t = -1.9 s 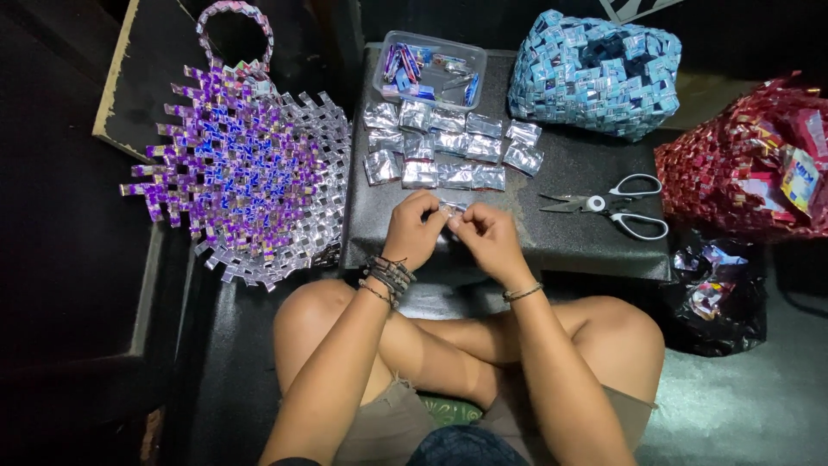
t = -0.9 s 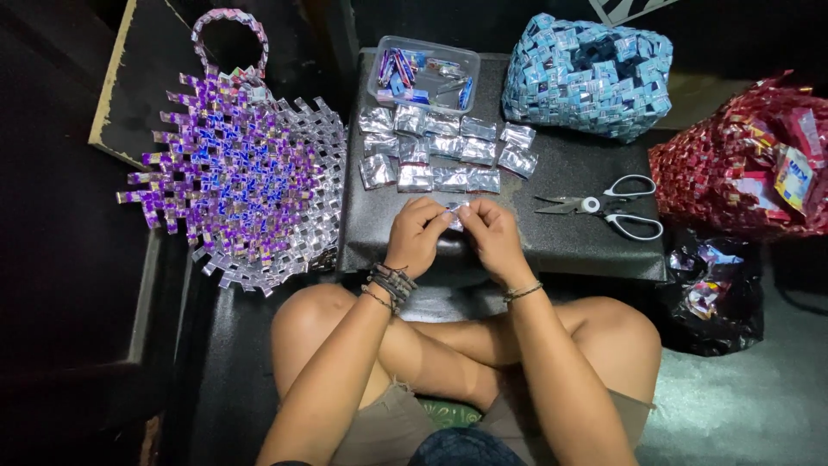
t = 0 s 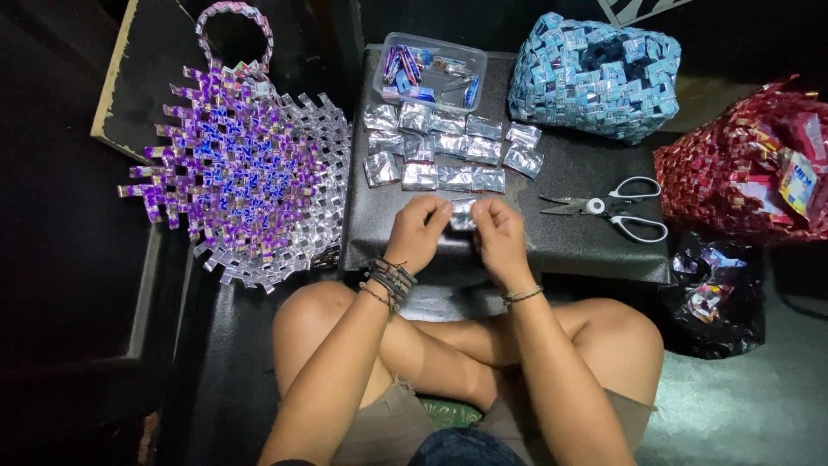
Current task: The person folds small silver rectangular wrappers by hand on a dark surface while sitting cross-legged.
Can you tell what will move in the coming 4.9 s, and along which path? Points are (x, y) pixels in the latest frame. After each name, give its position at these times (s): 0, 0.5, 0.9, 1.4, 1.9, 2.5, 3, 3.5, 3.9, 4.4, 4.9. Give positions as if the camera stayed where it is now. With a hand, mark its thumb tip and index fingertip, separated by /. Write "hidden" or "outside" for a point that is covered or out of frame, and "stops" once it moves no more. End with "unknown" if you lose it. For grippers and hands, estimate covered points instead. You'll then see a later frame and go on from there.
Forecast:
silver foil wrapper: (462, 214) (460, 211) (458, 205) (456, 208) (456, 210) (450, 209) (456, 218) (461, 212) (460, 213) (465, 209) (537, 183)
left hand: (447, 204)/(445, 225) (454, 217)/(447, 227) (454, 217)/(442, 226) (452, 212)/(443, 228) (448, 210)/(444, 224) (436, 201)/(443, 197) (448, 210)/(458, 200) (450, 216)/(446, 197) (451, 213)/(447, 205) (439, 203)/(445, 201) (398, 187)/(406, 185)
right hand: (476, 204)/(471, 222) (468, 207)/(468, 220) (462, 212)/(467, 220) (455, 214)/(458, 223) (465, 213)/(467, 219) (446, 230)/(454, 225) (457, 236)/(458, 232) (462, 220)/(478, 197) (472, 215)/(477, 188) (488, 208)/(485, 202) (538, 184)/(546, 177)

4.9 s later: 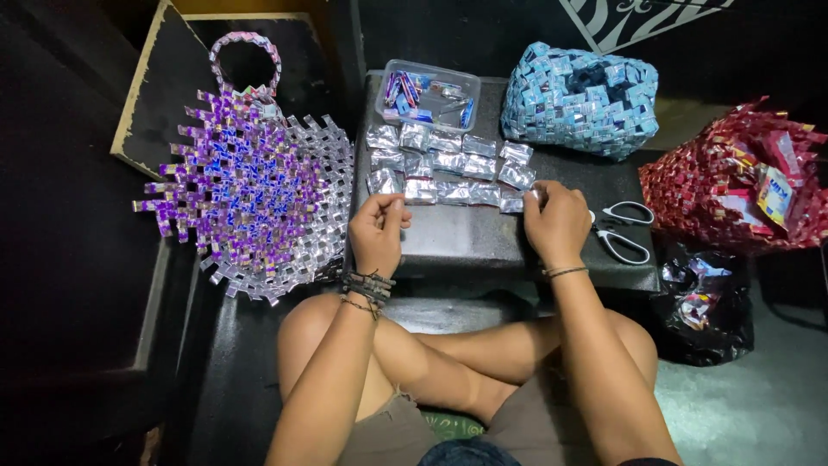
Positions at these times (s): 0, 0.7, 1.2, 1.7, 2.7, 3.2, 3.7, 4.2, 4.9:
left hand: (396, 201)/(404, 199) (373, 194)/(373, 190) (409, 210)/(412, 210) (419, 217)/(420, 218) (424, 220)/(423, 222) (408, 209)/(409, 207) (376, 189)/(378, 185) (411, 197)/(402, 205) (418, 210)/(409, 214)
right hand: (530, 197)/(537, 190) (454, 228)/(456, 225) (443, 233)/(455, 236) (441, 232)/(454, 235) (443, 234)/(455, 236) (440, 234)/(451, 235) (452, 155)/(457, 154) (431, 103)/(434, 101) (444, 170)/(453, 162)

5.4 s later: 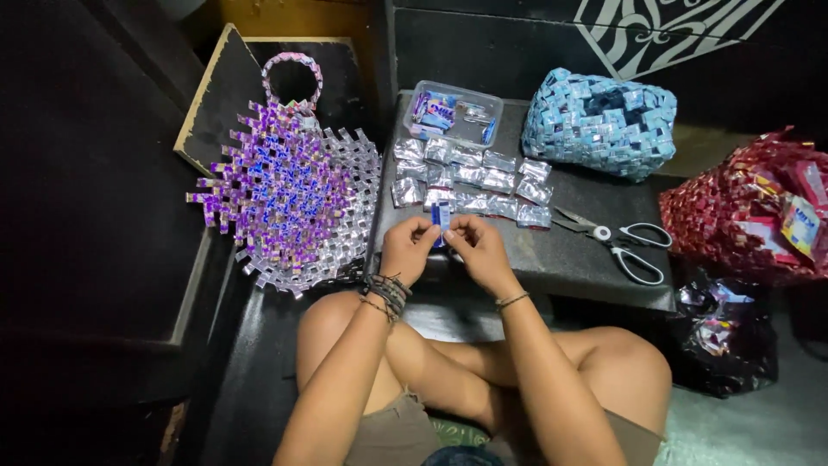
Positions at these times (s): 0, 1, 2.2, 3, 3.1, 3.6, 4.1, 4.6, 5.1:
blue folded wrapper: (437, 224) (460, 127) stops
left hand: (437, 228)/(434, 232) (403, 206)/(409, 202) (442, 231)/(440, 235) (445, 225)/(446, 228) (447, 227)/(445, 229) (442, 237)/(451, 226) (452, 238)/(444, 237) (445, 228)/(448, 232) (444, 231)/(447, 231)
right hand: (445, 234)/(448, 230) (482, 118)/(483, 117) (448, 239)/(449, 228) (453, 235)/(456, 231) (447, 237)/(454, 233) (449, 247)/(464, 244) (454, 233)/(455, 230) (450, 238)/(456, 221) (459, 232)/(454, 229)

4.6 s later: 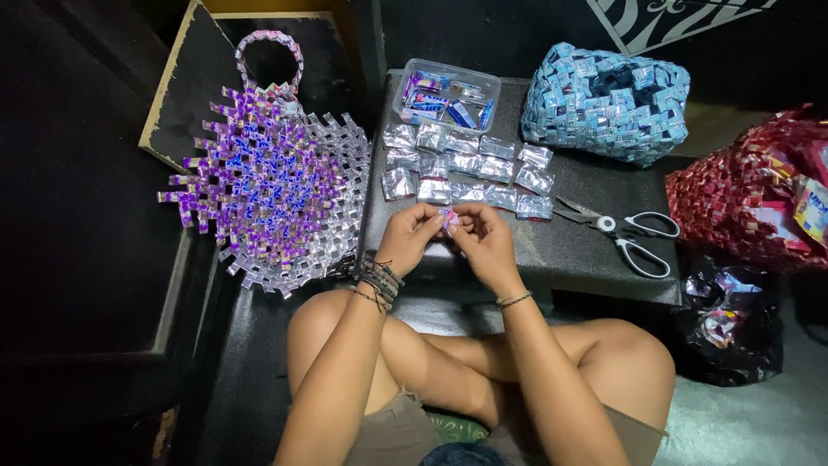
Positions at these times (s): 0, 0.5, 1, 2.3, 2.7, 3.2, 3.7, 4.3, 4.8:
right hand: (449, 228)/(454, 210) (458, 221)/(452, 218) (456, 225)/(460, 219) (459, 219)/(453, 221) (465, 216)/(454, 221) (445, 234)/(454, 222) (448, 236)/(458, 222) (459, 224)/(459, 215) (456, 223)/(457, 216)

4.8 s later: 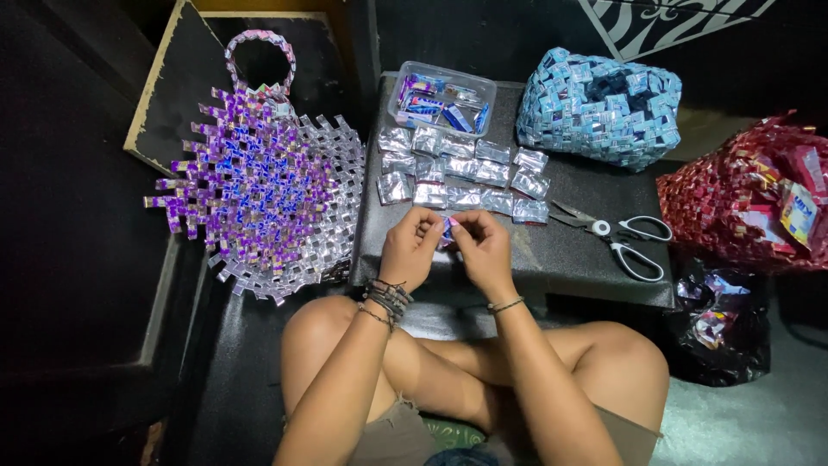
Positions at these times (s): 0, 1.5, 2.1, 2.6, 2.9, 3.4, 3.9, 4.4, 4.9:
left hand: (439, 225)/(439, 226) (430, 221)/(422, 203) (426, 223)/(422, 207) (420, 218)/(415, 202) (436, 225)/(426, 201) (428, 222)/(417, 193) (431, 225)/(414, 182) (429, 226)/(412, 181) (435, 229)/(423, 184)
right hand: (452, 228)/(453, 222) (445, 239)/(439, 228) (454, 231)/(440, 223) (448, 233)/(444, 234) (446, 241)/(445, 239) (445, 245)/(448, 242) (447, 239)/(446, 236) stops

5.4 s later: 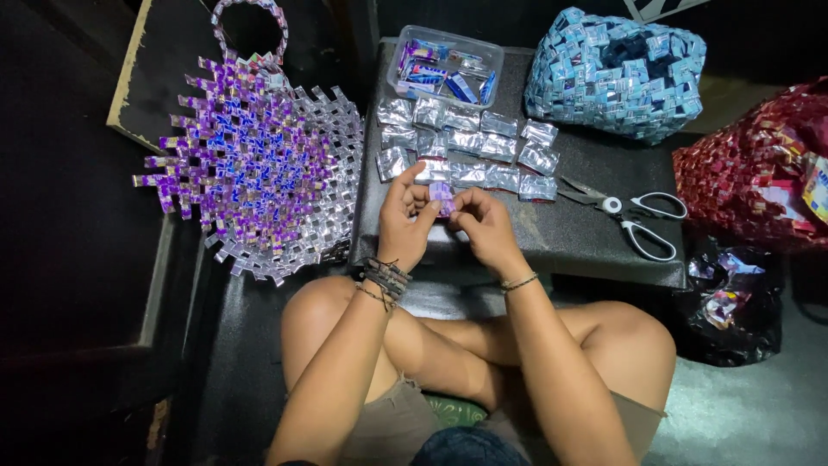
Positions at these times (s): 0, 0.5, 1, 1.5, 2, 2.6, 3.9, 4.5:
purple printed wrapper: (442, 198) (447, 194) (450, 197) stops
left hand: (435, 203)/(420, 162) (447, 203)/(430, 195) (453, 208)/(455, 205) (454, 216)/(446, 214) (447, 201)/(446, 210) (449, 208)/(452, 198) (462, 212)/(454, 214) (444, 201)/(443, 203)
right hand: (450, 217)/(450, 212) (452, 208)/(450, 209) (457, 207)/(453, 215) (471, 197)/(467, 212) (452, 203)/(458, 220) (471, 197)/(464, 215) (470, 190)/(471, 220) (454, 211)/(461, 211)

